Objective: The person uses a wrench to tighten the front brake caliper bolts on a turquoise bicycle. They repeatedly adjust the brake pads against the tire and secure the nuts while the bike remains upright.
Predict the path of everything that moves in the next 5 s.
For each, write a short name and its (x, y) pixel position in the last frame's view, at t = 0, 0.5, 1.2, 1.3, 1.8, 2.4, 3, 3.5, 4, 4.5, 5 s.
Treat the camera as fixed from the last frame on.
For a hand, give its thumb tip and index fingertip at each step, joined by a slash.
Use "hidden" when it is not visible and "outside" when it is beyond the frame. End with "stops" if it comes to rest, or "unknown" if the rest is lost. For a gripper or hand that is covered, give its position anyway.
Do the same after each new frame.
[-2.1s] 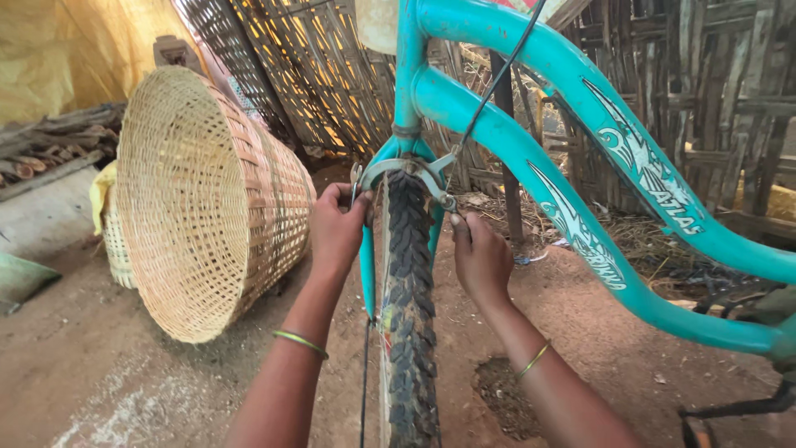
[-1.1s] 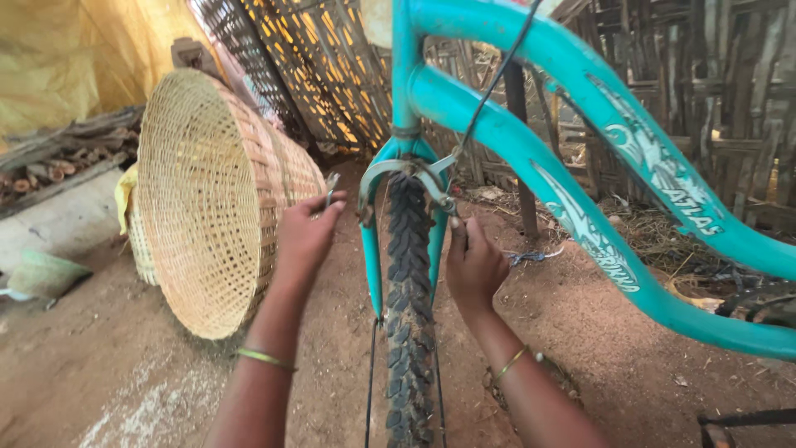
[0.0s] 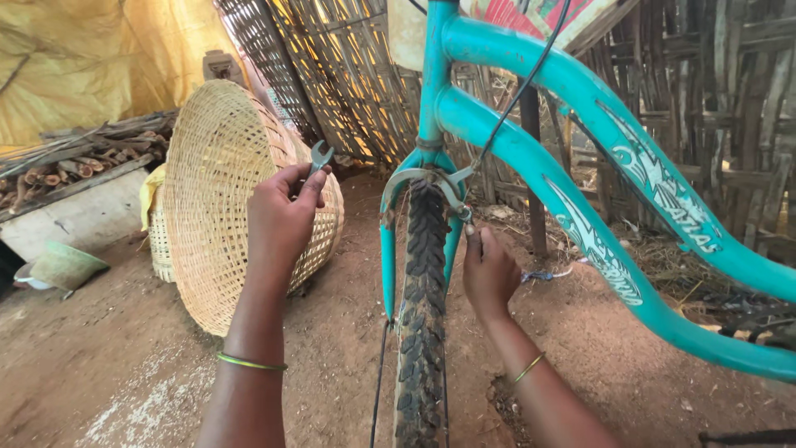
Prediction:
silver open-ended wrench: (316, 168) (311, 166) (317, 167) (332, 171) (403, 216) (426, 201) (425, 194) (425, 199) stops
small dark wrench: (469, 227) (473, 223) (482, 227) (484, 227) (481, 227) (479, 226) (481, 236) (522, 239) (527, 236) (494, 251) (468, 235)
left hand: (323, 170)/(322, 166) (314, 174)/(318, 167) (319, 178)/(322, 172) (335, 181)/(337, 176) (414, 216)/(403, 210) (402, 218)/(414, 157) (405, 208)/(414, 186) (408, 215)/(416, 199) (416, 216)/(417, 201) stops
right hand: (473, 227)/(477, 243) (476, 227)/(480, 247) (484, 230)/(487, 246) (485, 230)/(489, 247) (481, 233)/(483, 248) (482, 237)/(486, 248) (487, 243)/(494, 254) (521, 244)/(515, 234) (537, 229)/(523, 225) (490, 274)/(497, 253) (472, 269)/(478, 240)

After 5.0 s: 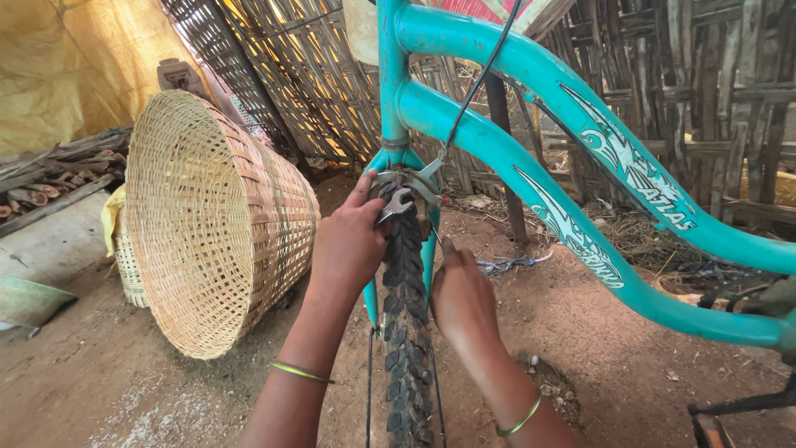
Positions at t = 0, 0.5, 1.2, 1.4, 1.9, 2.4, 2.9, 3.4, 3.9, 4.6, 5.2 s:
small dark wrench: (438, 238) (432, 234) (465, 253) (462, 255) (455, 254) (449, 255) (444, 254) (441, 251) (443, 250) (445, 250) (435, 238)
right hand: (446, 272)/(449, 242) (426, 258)/(437, 228) (484, 244)/(458, 229) (458, 259)/(453, 250) (458, 264)/(444, 265) (445, 265)/(442, 242) (442, 260)/(436, 235) (437, 251)/(437, 235) (425, 283)/(428, 290) (448, 264)/(437, 274) (442, 256)/(446, 262)

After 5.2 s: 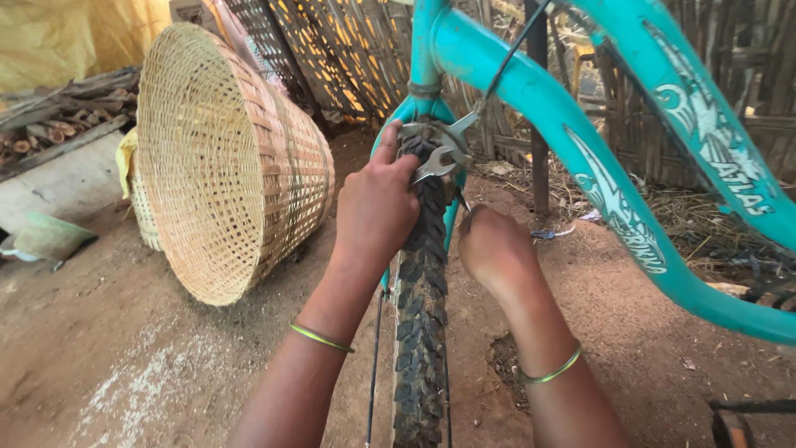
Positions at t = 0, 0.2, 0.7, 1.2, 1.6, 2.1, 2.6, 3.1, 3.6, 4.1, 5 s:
silver open-ended wrench: (429, 168) (433, 163) (435, 160) (434, 159) (360, 147) (313, 143) (392, 157) (405, 144) (440, 111) (380, 148) (409, 141)
left hand: (403, 189)/(410, 173) (407, 186)/(418, 163) (411, 179)/(421, 154) (409, 184)/(419, 163) (358, 168)/(348, 156) (306, 164)/(306, 157) (380, 166)/(382, 155) (396, 150)/(390, 149) (426, 132)/(443, 148) (370, 165)/(368, 161) (406, 145)/(397, 145)

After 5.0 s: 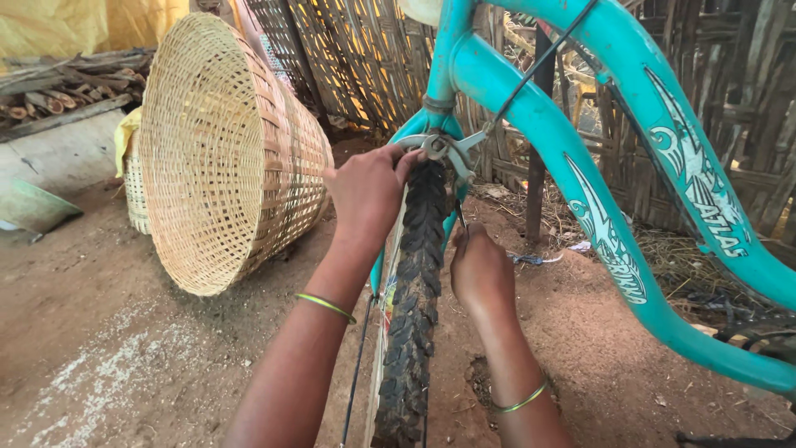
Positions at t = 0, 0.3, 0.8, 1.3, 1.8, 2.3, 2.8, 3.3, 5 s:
silver open-ended wrench: (420, 151) (426, 156) (437, 131) (405, 156) (406, 150) (421, 162) (470, 149) (468, 176) hidden
left hand: (418, 154)/(408, 153) (424, 160)/(412, 166) (441, 138)/(426, 132) (406, 165)/(397, 158) (411, 159)/(389, 152) (433, 164)/(415, 159) (467, 159)/(452, 163) (450, 177)/(437, 182) outside

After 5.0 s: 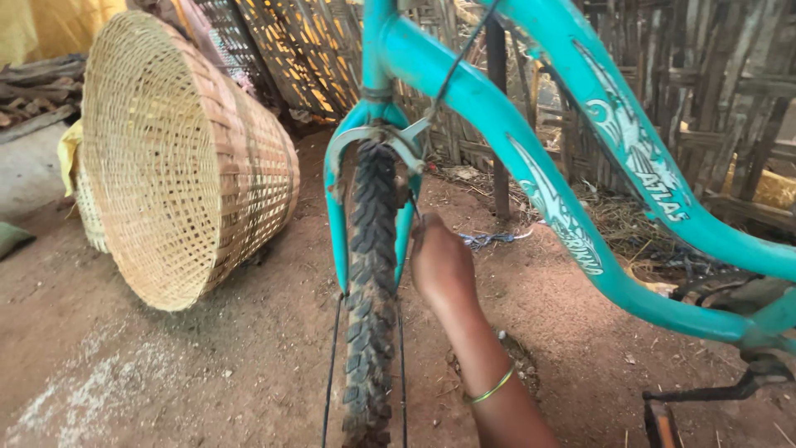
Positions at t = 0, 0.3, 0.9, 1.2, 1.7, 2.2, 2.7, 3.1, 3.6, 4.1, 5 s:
silver open-ended wrench: hidden hidden (340, 117) (349, 148) (355, 142) (362, 145) (291, 148) (323, 151) (332, 156) (333, 152) (339, 158)
right hand: (423, 230)/(421, 234) (418, 226)/(418, 234) (416, 224)/(418, 232) (419, 223)/(420, 232) (416, 220)/(416, 235) (416, 222)/(406, 235) (414, 224)/(405, 237) (415, 221)/(407, 234) (415, 223)/(407, 240) (417, 223)/(408, 227) (418, 223)/(405, 233)

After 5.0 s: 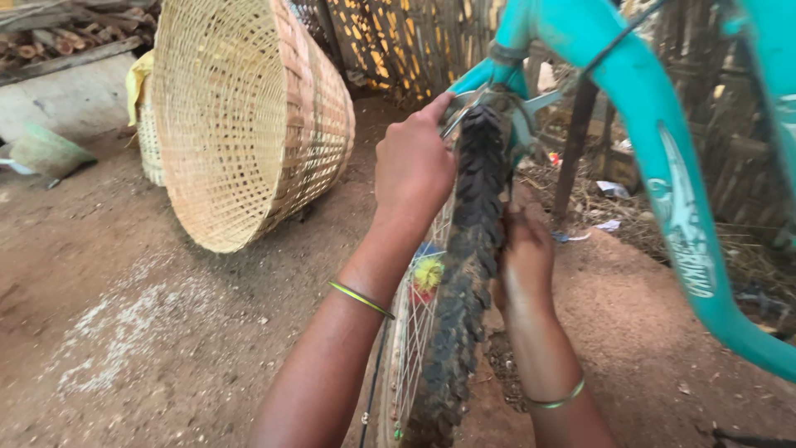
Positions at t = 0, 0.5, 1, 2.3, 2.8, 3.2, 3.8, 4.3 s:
silver open-ended wrench: (455, 117) (453, 121) (451, 120) (463, 126) (464, 125) (466, 122) (474, 126) (473, 121)
small dark wrench: (510, 195) (520, 191) (539, 186) (531, 177) (515, 166) (523, 244) (545, 206) (550, 185)
right hand: (514, 204)/(496, 212) (526, 207)/(512, 220) (543, 195)/(548, 190) (538, 178)/(544, 175) (520, 167)/(519, 159) (516, 251)/(511, 257) (550, 224)/(547, 206) (564, 201)/(554, 185)

